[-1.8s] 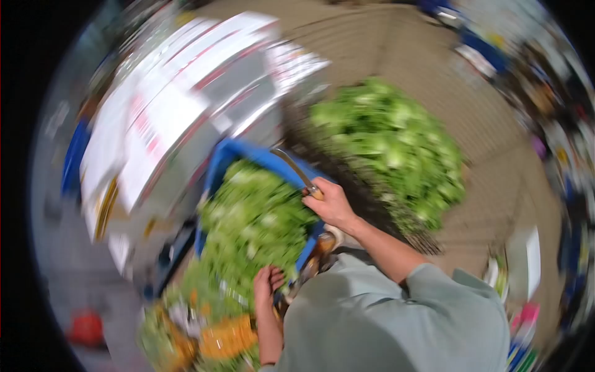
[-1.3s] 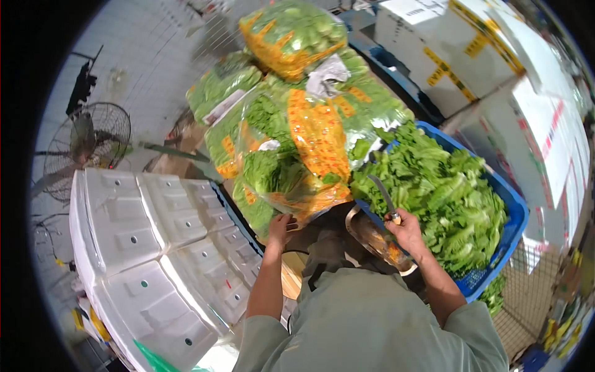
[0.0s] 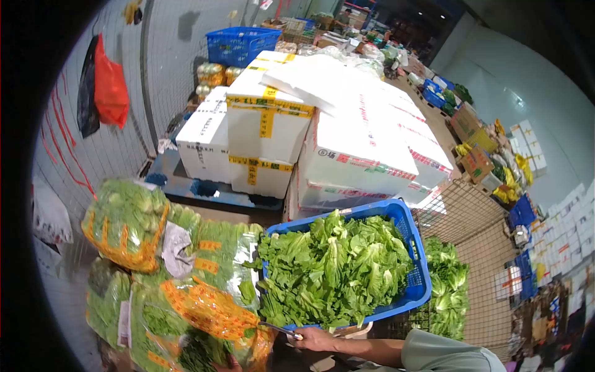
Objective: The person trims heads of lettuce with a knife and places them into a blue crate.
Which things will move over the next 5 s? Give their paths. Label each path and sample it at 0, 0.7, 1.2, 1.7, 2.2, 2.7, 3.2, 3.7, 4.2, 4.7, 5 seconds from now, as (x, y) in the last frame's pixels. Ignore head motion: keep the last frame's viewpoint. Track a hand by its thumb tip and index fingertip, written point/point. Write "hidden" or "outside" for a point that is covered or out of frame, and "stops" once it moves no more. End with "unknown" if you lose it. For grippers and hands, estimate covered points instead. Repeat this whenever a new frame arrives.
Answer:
curved knife with wooden handle: (284, 331) (355, 290) (418, 262) (421, 279) (428, 272) (415, 259) (410, 251) (428, 251) (414, 258) (423, 254) (430, 255)
head of green lettuce: (205, 352) outside (428, 285) (439, 296) (433, 293) (433, 297) (429, 302) (438, 302) (422, 284) (434, 284) (446, 277)
left hand: (211, 362)/(217, 356) outside (403, 292)/(390, 265) (416, 305)/(406, 283) (407, 305)/(399, 279) (414, 303)/(397, 277) (406, 279)/(400, 278) (413, 275)/(418, 277) (392, 263)/(387, 261) (402, 275)/(395, 268) (411, 274)/(406, 264)
right hand: (295, 344)/(297, 338) (365, 307)/(364, 301) (424, 278)/(418, 279) (432, 289)/(432, 279) (431, 277)/(428, 273) (418, 276)/(415, 272) (411, 275)/(407, 271) (429, 272)/(423, 267) (415, 277)/(404, 270) (422, 280)/(419, 269) (433, 278)/(431, 266)

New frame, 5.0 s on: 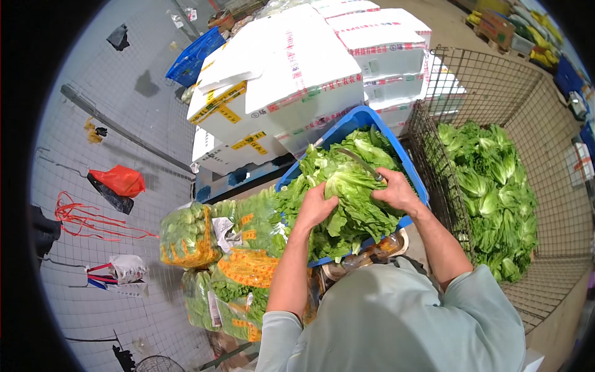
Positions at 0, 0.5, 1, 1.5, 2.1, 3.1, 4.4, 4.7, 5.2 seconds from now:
curved knife with wooden handle: (363, 165) (401, 153) (393, 163) (398, 161) (358, 161) (335, 152) (382, 150) (389, 146) (365, 149)
head of green lettuce: (359, 196) (390, 195) (389, 207) (390, 208) (332, 207) (310, 222) (360, 191) (363, 193) (361, 201)
left hand: (335, 196)/(335, 186) (340, 194)/(326, 166) (360, 189)/(361, 175) (341, 187)/(327, 169) (310, 198)/(329, 191) (294, 211)/(310, 207) (352, 195)/(343, 184) (332, 196)/(325, 194) (331, 183)/(344, 177)
right hand: (375, 193)/(375, 177) (404, 184)/(400, 171) (399, 196)/(389, 180) (401, 194)/(387, 177) (355, 186)/(363, 181) (339, 176)/(343, 173) (370, 177)/(374, 165) (375, 174)/(376, 162) (369, 177)/(356, 174)

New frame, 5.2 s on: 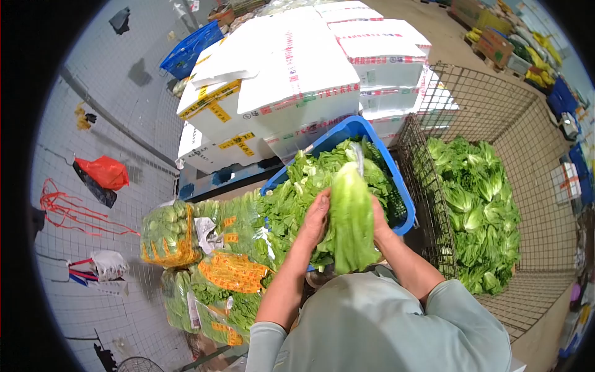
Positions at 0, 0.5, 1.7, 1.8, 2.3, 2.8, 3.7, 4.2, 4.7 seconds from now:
curved knife with wooden handle: (360, 163) (359, 168) (346, 171) (346, 172) (348, 175) (319, 201) (317, 203) (318, 166) (335, 142)
head of green lettuce: (351, 216) (344, 216) (325, 223) (324, 224) (329, 232) (320, 229) (323, 238) (308, 246) (313, 250)
left hand: (323, 196)/(335, 189) (294, 209)/(314, 202) (301, 217)/(318, 209) (304, 216)/(314, 206) (304, 218)/(320, 209) (306, 216)/(308, 205) (315, 228)/(308, 216) (287, 231)/(306, 227) (296, 242)/(316, 234)
right hand: (362, 191)/(348, 187) (357, 193)/(352, 191) (343, 194)/(341, 190) (342, 197)/(342, 191) (340, 203)/(342, 197) (327, 222)/(331, 210) (340, 224)/(342, 214) (328, 195)/(330, 173) (333, 165)/(340, 158)

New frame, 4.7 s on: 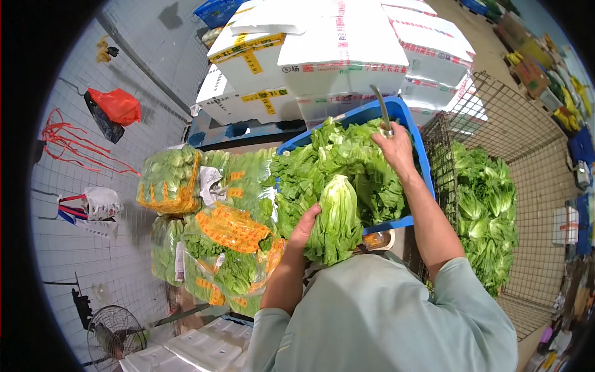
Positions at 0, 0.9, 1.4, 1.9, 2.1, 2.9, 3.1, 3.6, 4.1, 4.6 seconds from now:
curved knife with wooden handle: (384, 113) (352, 165) (381, 145) (349, 164) (362, 163) (365, 150) (364, 154) (374, 159) (376, 156) (373, 151)
head of green lettuce: (336, 218) (338, 207) (316, 218) (325, 205) (331, 199) (357, 201) (349, 198) (353, 197) (343, 200) (324, 213)
left hand: (322, 205)/(341, 202) (325, 194)/(338, 189) (309, 206)/(318, 199) (306, 190)/(322, 188) (314, 185)/(325, 179) (327, 180)/(346, 180) (330, 184)/(349, 185) (338, 188)/(331, 183) (336, 192)/(322, 180) (319, 204)/(334, 204)
right hand: (377, 135)/(384, 131) (354, 192)/(358, 190) (399, 175)/(395, 168) (351, 187)/(354, 184) (356, 182)/(357, 180) (374, 174)/(356, 175) (365, 174)/(368, 174) (367, 181)/(368, 180) (378, 180)/(380, 179) (367, 174)/(369, 168)

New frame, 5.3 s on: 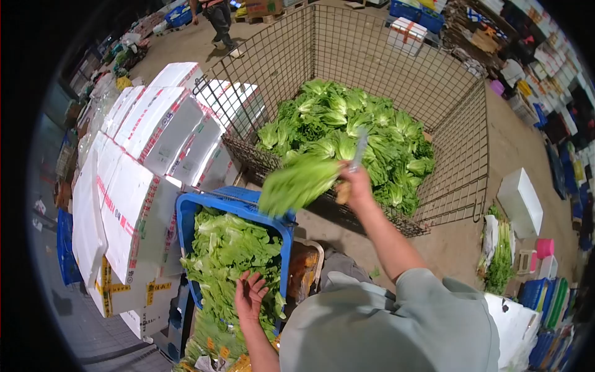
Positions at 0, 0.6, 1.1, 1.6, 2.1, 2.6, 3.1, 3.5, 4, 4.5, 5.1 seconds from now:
curved knife with wooden handle: (356, 160) (259, 171) (222, 328) (241, 362) (240, 361) (241, 359) (207, 296) (196, 232) (189, 221) (189, 244) (198, 274)
head of green lettuce: hidden hidden outside outside outside outside (242, 361) (207, 274) (178, 268) (206, 277) (216, 283)
left hand: (236, 280)/(248, 272) (266, 336)/(244, 309) outside outside outside outside outside (198, 295)/(190, 291) (182, 302)/(179, 279) (212, 295)/(197, 289) (223, 293)/(201, 287)
right hand: (341, 171)/(339, 163) (258, 191)/(255, 186) (242, 334)/(233, 330) (253, 365)/(248, 361) (251, 364)/(247, 360) (250, 363)/(249, 359) (222, 302)/(217, 297) (209, 239)/(207, 244) (205, 252)/(193, 236) (201, 237)/(198, 237) (204, 256)/(193, 258)

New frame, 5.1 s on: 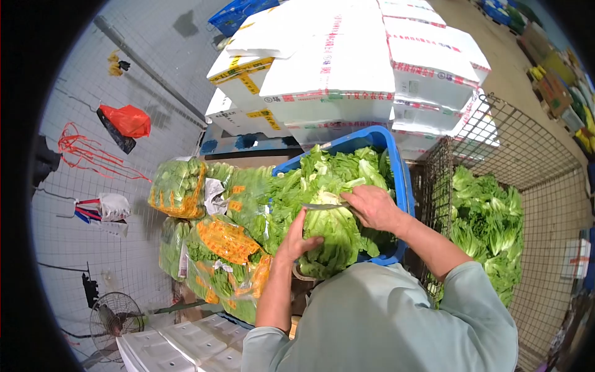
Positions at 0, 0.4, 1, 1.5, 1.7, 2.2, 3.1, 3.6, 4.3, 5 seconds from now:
curved knife with wooden handle: (330, 206) (357, 173) (340, 175) (340, 175) (340, 175) (335, 181) (354, 165) (380, 171) (380, 175) (397, 175)
head of green lettuce: (331, 233) (340, 224) (335, 226) (326, 234) (326, 228) (341, 229) (350, 209) (367, 211) (363, 219) (368, 185)
left hand: (321, 241)/(311, 203) (329, 232)/(315, 200) (330, 228)/(319, 197) (324, 233)/(319, 201) (323, 227)/(312, 198) (328, 227)/(322, 198) (333, 191)/(332, 177) (325, 188)/(316, 176) (310, 177)/(313, 176) (318, 203)/(352, 210)
right hand: (353, 207)/(346, 196) (364, 195)/(367, 184) (355, 198)/(355, 189) (360, 194)/(353, 186) (346, 202)/(347, 189) (355, 200)/(351, 193) (351, 201)/(353, 180) (370, 210)/(375, 182) (371, 216)/(371, 186) (373, 200)/(385, 169)

